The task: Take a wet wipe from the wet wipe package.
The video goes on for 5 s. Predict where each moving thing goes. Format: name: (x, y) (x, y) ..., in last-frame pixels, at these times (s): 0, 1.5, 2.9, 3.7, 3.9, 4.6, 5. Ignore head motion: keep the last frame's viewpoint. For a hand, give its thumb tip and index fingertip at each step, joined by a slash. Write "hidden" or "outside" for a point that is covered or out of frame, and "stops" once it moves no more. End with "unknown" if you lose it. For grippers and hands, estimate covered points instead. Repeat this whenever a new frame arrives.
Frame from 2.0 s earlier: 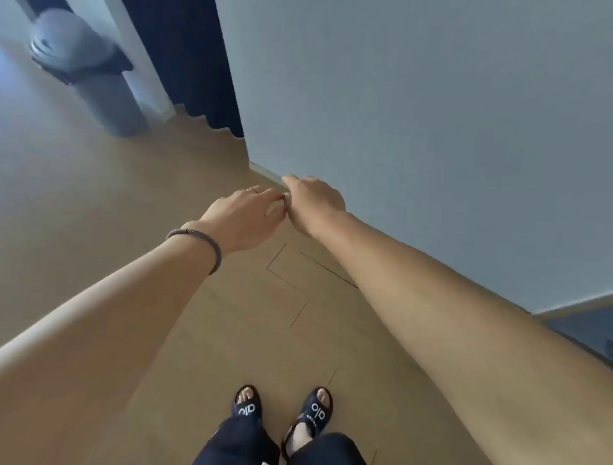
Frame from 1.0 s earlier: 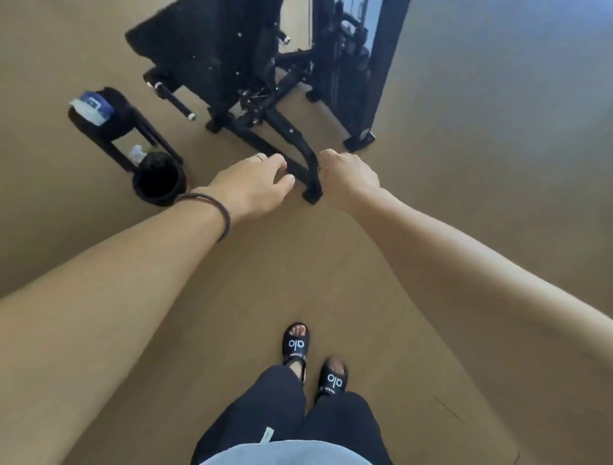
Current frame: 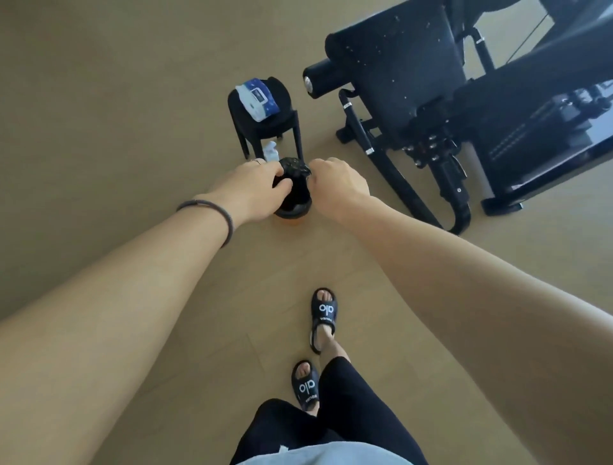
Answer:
white wet wipe: hidden hidden hidden hidden (256, 89) (245, 51) (230, 89)
left hand: (288, 176)/(282, 171) (234, 67)/(243, 62) (261, 78)/(258, 75) (254, 89)/(258, 90) (257, 85)/(257, 86) (262, 34)/(250, 31) (245, 83)/(257, 91)
right hand: (317, 176)/(314, 179) (247, 83)/(257, 81) (248, 100)/(266, 96) (251, 104)/(262, 97) (250, 103)/(262, 98) (246, 102)/(260, 99) (259, 100)/(268, 93)

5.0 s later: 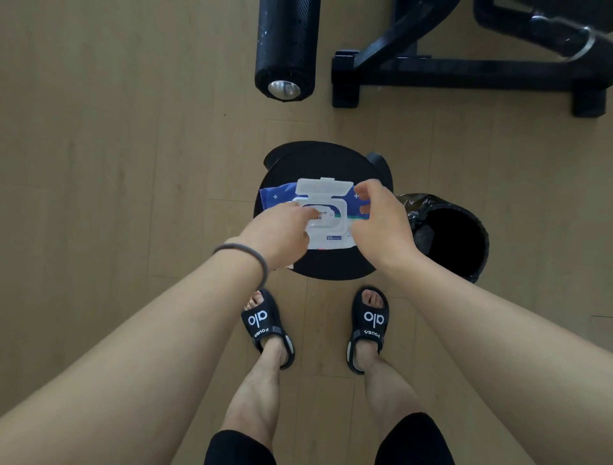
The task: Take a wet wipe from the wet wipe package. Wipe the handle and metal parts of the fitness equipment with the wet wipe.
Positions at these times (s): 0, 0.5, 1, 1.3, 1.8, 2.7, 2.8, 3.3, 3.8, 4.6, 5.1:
blue and white wet wipe package: (318, 215) (317, 216) (318, 211) (333, 210) stops
white wet wipe: (287, 266) (279, 258) (275, 270) (307, 230) outside hidden hidden hidden hidden hidden hidden
left hand: (299, 226)/(318, 208) (282, 213)/(281, 205) (302, 230)/(313, 207) (330, 182)/(330, 171) outside unknown
right hand: (358, 224)/(355, 193) (346, 232)/(331, 204) (328, 258)/(314, 221) (363, 199)/(344, 194) outside unknown

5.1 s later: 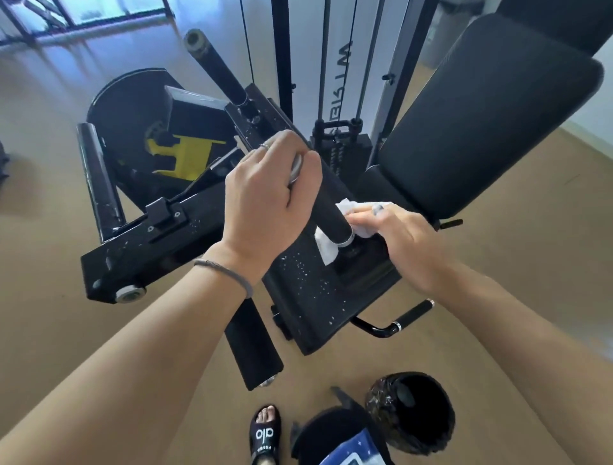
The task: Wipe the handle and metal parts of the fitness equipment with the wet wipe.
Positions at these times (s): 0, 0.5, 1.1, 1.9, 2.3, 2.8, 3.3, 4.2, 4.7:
white wet wipe: (341, 226) (334, 219) (285, 189) (332, 154) (292, 158) (290, 150) (271, 130) (252, 109) (250, 102)
left hand: (301, 146)/(299, 169) (300, 143)/(303, 169) (223, 134)/(263, 151) (259, 160)/(270, 177) (271, 173)/(271, 181) (269, 178)/(272, 184) (178, 17)/(188, 20) (186, 20)/(220, 57) (186, 20)/(219, 54)
right hand: (373, 209)/(340, 216) (331, 209)/(330, 179) (263, 202)/(279, 169) (344, 148)/(333, 161) (292, 173)/(297, 189) (288, 148)/(281, 152) (267, 132)/(265, 137) (245, 124)/(241, 127) (248, 118)/(244, 105)

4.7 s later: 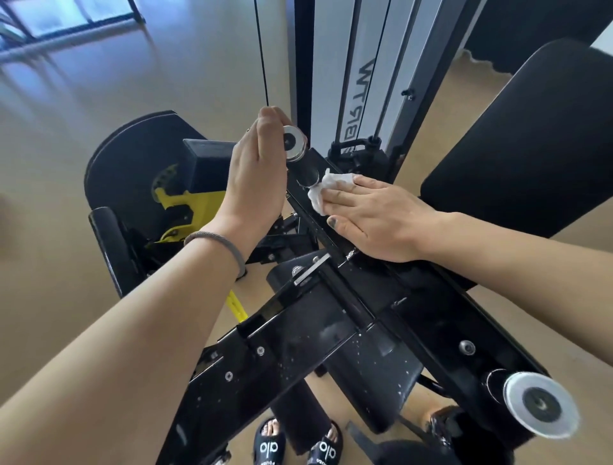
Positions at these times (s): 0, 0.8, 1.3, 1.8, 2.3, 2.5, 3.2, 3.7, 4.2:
white wet wipe: (329, 188) (332, 162) (333, 178) (308, 209) (321, 217) (323, 218) (316, 216) (311, 217) (313, 209)
left hand: (268, 113)/(295, 140) (265, 116)/(297, 141) (265, 119)/(297, 147) (269, 111)/(293, 145) (250, 134)/(282, 159) (275, 177)/(289, 191) (300, 208)/(297, 211) (308, 225)/(313, 223) (310, 213)/(314, 209)
right hand: (332, 212)/(315, 187) (330, 191)/(318, 162) (342, 212)/(318, 180) (314, 227)/(296, 221) (329, 233)/(338, 258) (323, 218)/(332, 250) (328, 182)/(314, 186) (341, 174)/(329, 171) (349, 160)/(328, 169)

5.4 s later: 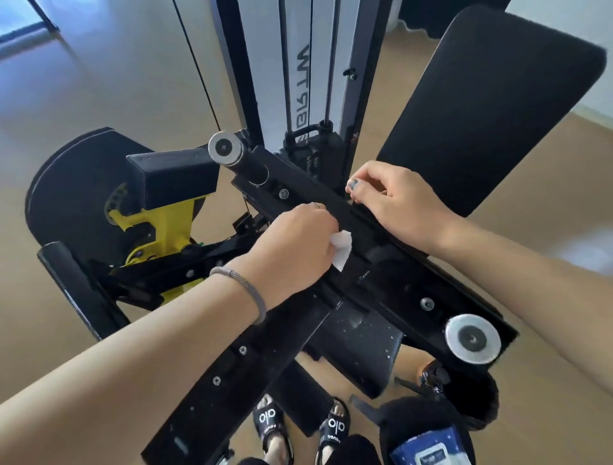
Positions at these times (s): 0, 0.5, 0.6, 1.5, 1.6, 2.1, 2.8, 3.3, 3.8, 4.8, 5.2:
white wet wipe: (340, 247) (344, 271) (359, 274) (370, 257) (374, 257) (375, 223) (366, 219) (405, 241) (358, 205) (338, 308) (324, 324)
left hand: (321, 238)/(326, 253) (328, 266)/(340, 260) (350, 272)/(359, 264) (356, 244)/(365, 250) (360, 246)/(371, 252) (369, 205)/(379, 217) (365, 208)/(370, 216) (400, 241)/(406, 247) (354, 203)/(351, 208) (316, 308)/(331, 312) (301, 322)/(310, 325)
right hand: (350, 181)/(350, 197) (377, 209)/(368, 214) (378, 212)/(368, 211) (400, 221)/(388, 224) (403, 234)/(393, 233) (412, 226)/(413, 232) (420, 243)/(410, 252) (427, 235)/(431, 261) (424, 234)/(434, 264) (461, 248)/(398, 264) (339, 327)/(343, 293)

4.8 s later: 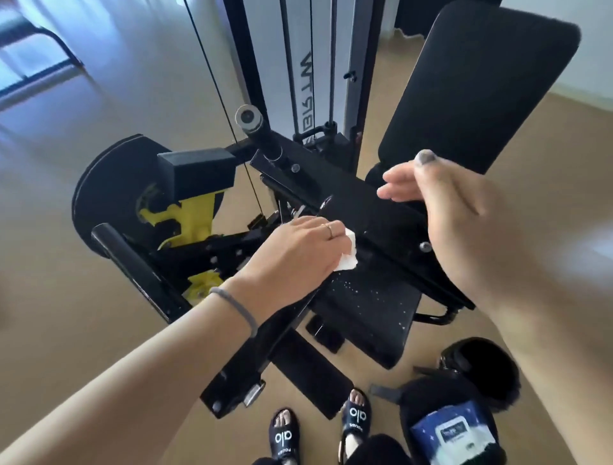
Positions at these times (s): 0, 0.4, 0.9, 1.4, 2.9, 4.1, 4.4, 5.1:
white wet wipe: (347, 251) (335, 269) (326, 268) (294, 302) (229, 329) (235, 400) (210, 404) (204, 340)
left hand: (328, 252)/(340, 255) (316, 270)/(323, 270) (312, 266)/(321, 269) (276, 310)/(288, 308) (215, 332)/(223, 333) (224, 414)/(237, 403) (196, 412)/(203, 406) (192, 346)/(198, 341)
right hand: (430, 156)/(386, 183) (345, 242)/(347, 221) (354, 253)/(349, 240) (342, 258)/(352, 241) (273, 325)/(292, 292) (270, 325)/(290, 290) (273, 326)/(291, 291) (232, 338)/(254, 303)

